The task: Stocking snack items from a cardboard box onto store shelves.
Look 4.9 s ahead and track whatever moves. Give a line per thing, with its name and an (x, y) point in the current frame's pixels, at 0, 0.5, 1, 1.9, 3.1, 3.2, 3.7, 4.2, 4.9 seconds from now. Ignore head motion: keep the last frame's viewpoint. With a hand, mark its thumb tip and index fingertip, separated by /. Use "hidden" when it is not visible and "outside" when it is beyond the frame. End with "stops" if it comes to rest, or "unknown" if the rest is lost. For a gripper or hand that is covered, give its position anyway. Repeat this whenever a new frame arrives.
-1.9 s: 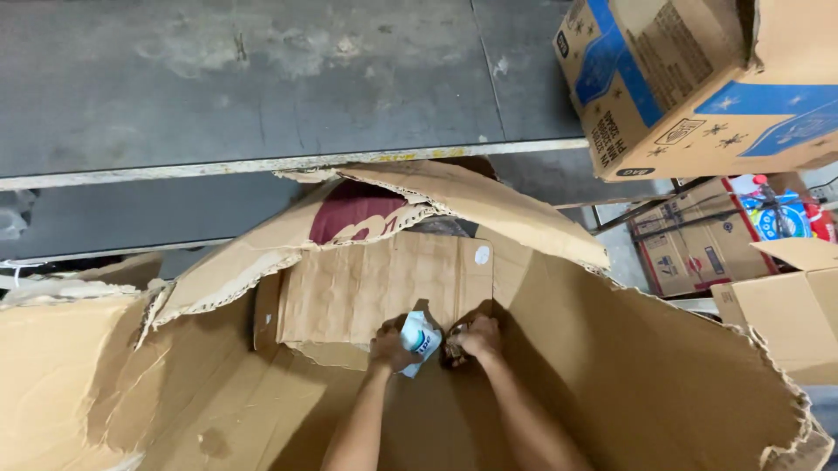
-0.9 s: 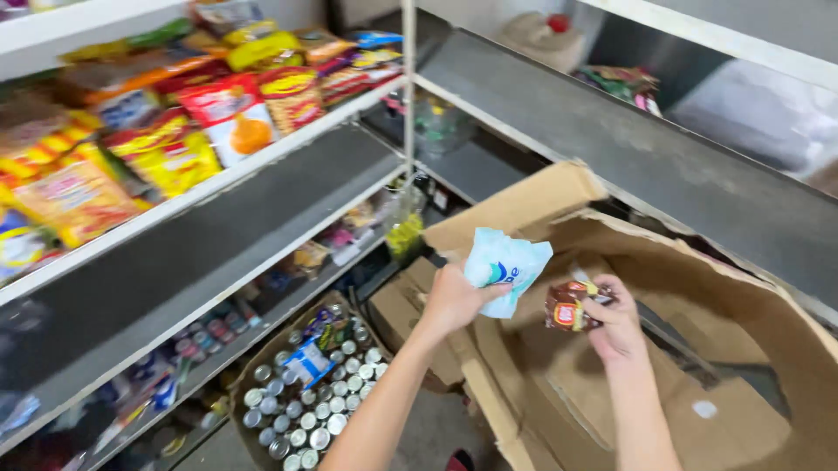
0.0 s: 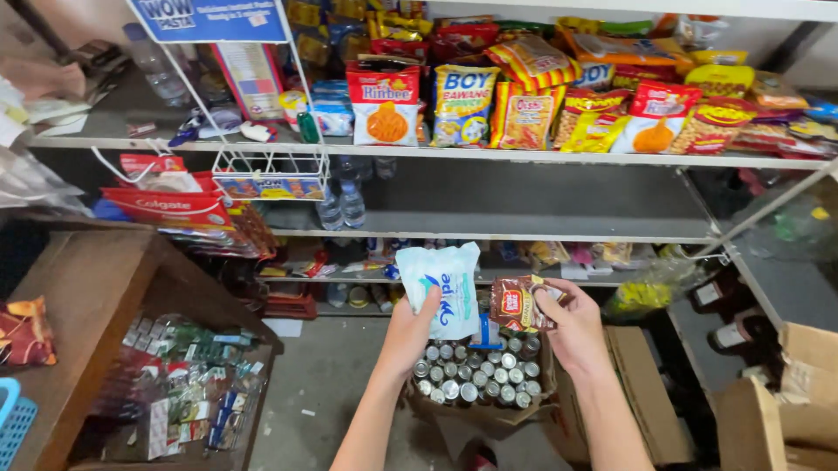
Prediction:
light blue wipes pack: (440, 289) (386, 240) (364, 209) (211, 145) (278, 97) (284, 96) (303, 69) (303, 69) hidden
small brown snack packet: (522, 304) (456, 241) (431, 212) (322, 111) hidden hidden hidden hidden hidden
left hand: (437, 290)/(445, 286) (385, 241)/(381, 237) (356, 207)/(339, 211) (197, 152)/(197, 149) (259, 85)/(245, 76) (268, 84)/(257, 76) (279, 123)/(264, 114) (445, 199)/(443, 197) outside
right hand: (540, 293)/(541, 280) (484, 233)/(474, 229) (459, 220)/(457, 219) (334, 132)/(339, 136) (338, 163)/(339, 157) (341, 167)/(341, 162) (359, 172)/(362, 167) (463, 229)/(466, 225) outside

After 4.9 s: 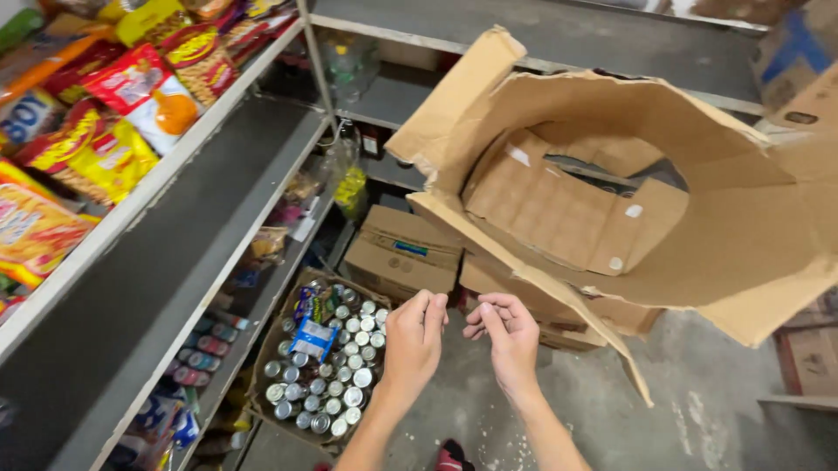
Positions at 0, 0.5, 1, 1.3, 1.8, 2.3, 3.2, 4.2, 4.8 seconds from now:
large torn cardboard box: (596, 203) (596, 203) (571, 237) (575, 241) (552, 239) (493, 259) (384, 440) outside outside
left hand: (441, 296)/(439, 320) (500, 216)/(494, 203) (463, 184)/(426, 138) (449, 177)/(417, 132) (432, 235)/(406, 195) (401, 347)/(336, 330) outside outside outside
right hand: (488, 307)/(482, 299) (717, 306)/(724, 300) (773, 268)/outside (786, 273)/(809, 274) (769, 281)/(778, 272) (745, 280)/(745, 260) (603, 406)/(586, 378) (405, 470)/(392, 461) outside

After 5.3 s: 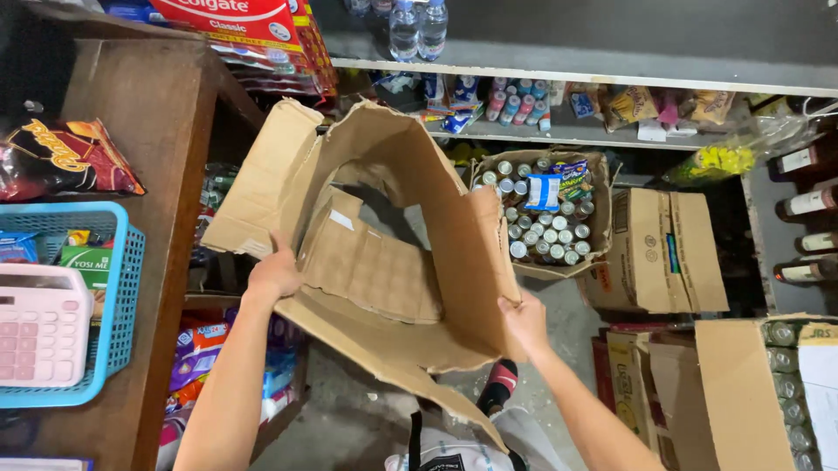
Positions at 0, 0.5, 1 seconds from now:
large torn cardboard box: (377, 255) (391, 277) (391, 277)
left hand: (296, 269)/(259, 225) (378, 297)/(360, 266) (463, 315)/(461, 282)
right hand: (501, 301)/(504, 290) (502, 318)/(499, 304) (578, 382)/(579, 369)

